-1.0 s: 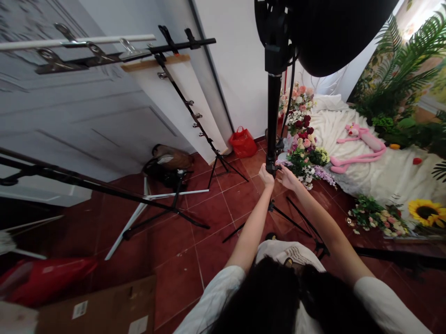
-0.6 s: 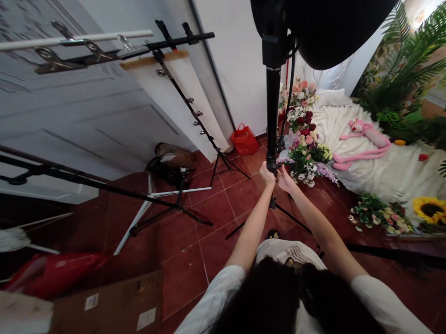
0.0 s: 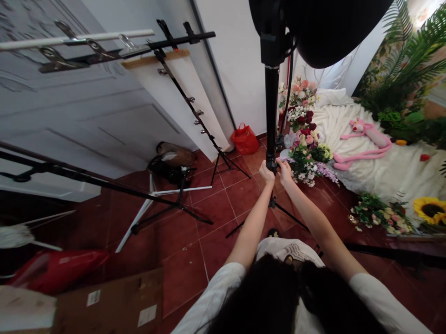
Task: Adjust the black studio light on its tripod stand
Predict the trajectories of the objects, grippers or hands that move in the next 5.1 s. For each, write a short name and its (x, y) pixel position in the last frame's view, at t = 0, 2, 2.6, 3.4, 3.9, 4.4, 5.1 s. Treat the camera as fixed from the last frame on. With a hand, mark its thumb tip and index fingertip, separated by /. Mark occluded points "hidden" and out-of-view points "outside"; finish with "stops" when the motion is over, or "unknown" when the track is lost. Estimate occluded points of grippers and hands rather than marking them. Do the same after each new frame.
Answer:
black tripod light stand with dome reflector lamp: (272, 104) (296, 156) stops
right hand: (276, 159)/(283, 166) (402, 272)/(397, 272) (415, 274)/(403, 274) (423, 273)/(403, 278) (407, 262)/(405, 278) outside outside

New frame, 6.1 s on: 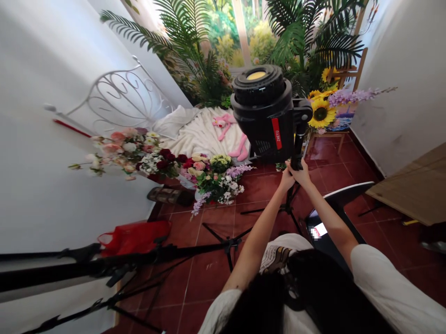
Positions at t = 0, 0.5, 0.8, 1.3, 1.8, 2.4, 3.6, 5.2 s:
black LED studio light with red label on tripod stand: (265, 115) (264, 116) (264, 115) (264, 114) (263, 114) (264, 113) (263, 113) (216, 183)
right hand: (286, 163)/(291, 160) (291, 169)/(295, 162) (298, 184)/(303, 183) (296, 183)/(304, 188) (301, 174)/(302, 191) (293, 185)/(304, 187) (292, 179)/(302, 187) (297, 177)/(303, 189)

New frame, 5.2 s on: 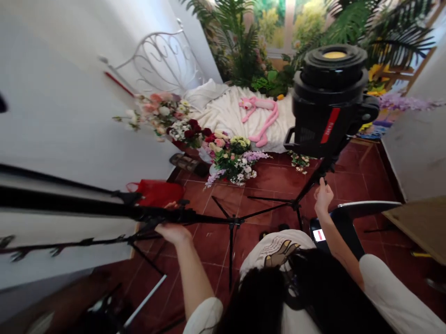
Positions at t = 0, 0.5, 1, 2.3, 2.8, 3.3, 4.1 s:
black tripod light stand with dome reflector lamp: (84, 207) (17, 186) (53, 172) (60, 161) (68, 160) (59, 162) (58, 162)
right hand: (322, 178)/(324, 192) (287, 174)/(292, 183) (190, 187)/(208, 193) unknown

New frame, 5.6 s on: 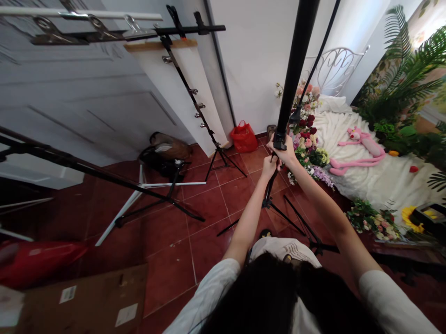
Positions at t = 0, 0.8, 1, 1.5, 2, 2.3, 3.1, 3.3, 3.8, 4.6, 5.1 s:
black tripod light stand with dome reflector lamp: (291, 83) (285, 90) (284, 90) (284, 90) (286, 88) (287, 89) (286, 91) (286, 92) (288, 91) (285, 156) (285, 156)
left hand: (275, 155)/(280, 165) (272, 155)/(277, 168) (273, 155)/(277, 167) (273, 155)/(277, 168) (273, 155)/(277, 168) (273, 155)/(277, 168) (273, 155)/(277, 168) (273, 155)/(277, 168) (273, 153)/(279, 165) (286, 175)/(281, 172) (417, 256)/(413, 252)
right hand: (264, 140)/(268, 138) (282, 168)/(282, 164) (279, 165)/(281, 164) (276, 159)/(281, 160) (278, 161)/(279, 164) (281, 165)/(283, 164) (277, 160)/(286, 165) (280, 163)/(286, 168) (346, 192)/(351, 195) (383, 252)/(375, 242) (413, 301)/(398, 284)

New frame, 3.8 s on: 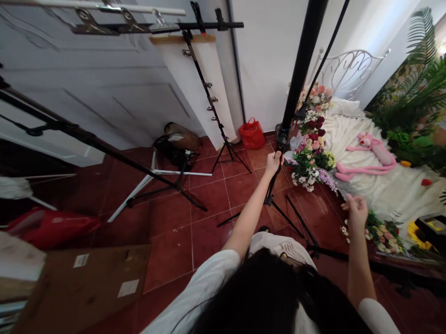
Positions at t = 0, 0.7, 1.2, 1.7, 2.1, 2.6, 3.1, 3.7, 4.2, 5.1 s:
black LED studio light with red label on tripod stand: (432, 232) (432, 232) (432, 232) outside outside outside outside outside outside hidden
black tripod light stand with dome reflector lamp: (296, 88) (296, 155) stops
left hand: (277, 149)/(282, 162) (288, 173)/(284, 170) (417, 269)/(413, 265) (438, 281)/(420, 284) (440, 286)/(419, 283) (433, 283)/(413, 280) (435, 284)/(416, 283) (427, 260)/(420, 272) unknown
right hand: (348, 196)/(353, 200) (380, 260)/(373, 250) (407, 314)/(393, 296) (414, 316)/(393, 302) (405, 290)/(397, 296) (401, 280)/(394, 298) (427, 298)/outside (422, 272)/(436, 275) (443, 262)/outside (438, 291)/outside

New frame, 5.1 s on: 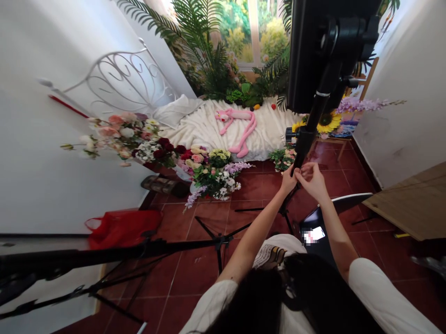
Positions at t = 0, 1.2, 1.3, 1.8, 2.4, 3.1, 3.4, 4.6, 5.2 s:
black LED studio light with red label on tripod stand: (329, 51) (329, 56) (329, 58) (326, 57) (326, 58) (330, 58) (331, 57) (338, 50) (338, 50)
black tripod light stand with dome reflector lamp: (84, 258) (84, 258) (84, 258) (84, 258) (84, 258) (84, 258) (84, 258) (84, 258) outside
left hand: (299, 167)/(299, 172) (299, 168)/(299, 173) (299, 168)/(299, 174) (298, 168)/(299, 174) (298, 168)/(299, 174) (298, 168)/(300, 174) (298, 168)/(300, 174) (226, 217)/(231, 219) (99, 265)/(123, 245)
right hand: (296, 173)/(304, 167) (301, 180)/(303, 193) (302, 180)/(303, 191) (300, 177)/(301, 193) (295, 189)/(305, 195) (293, 183)/(303, 193) (295, 183)/(303, 192) unknown

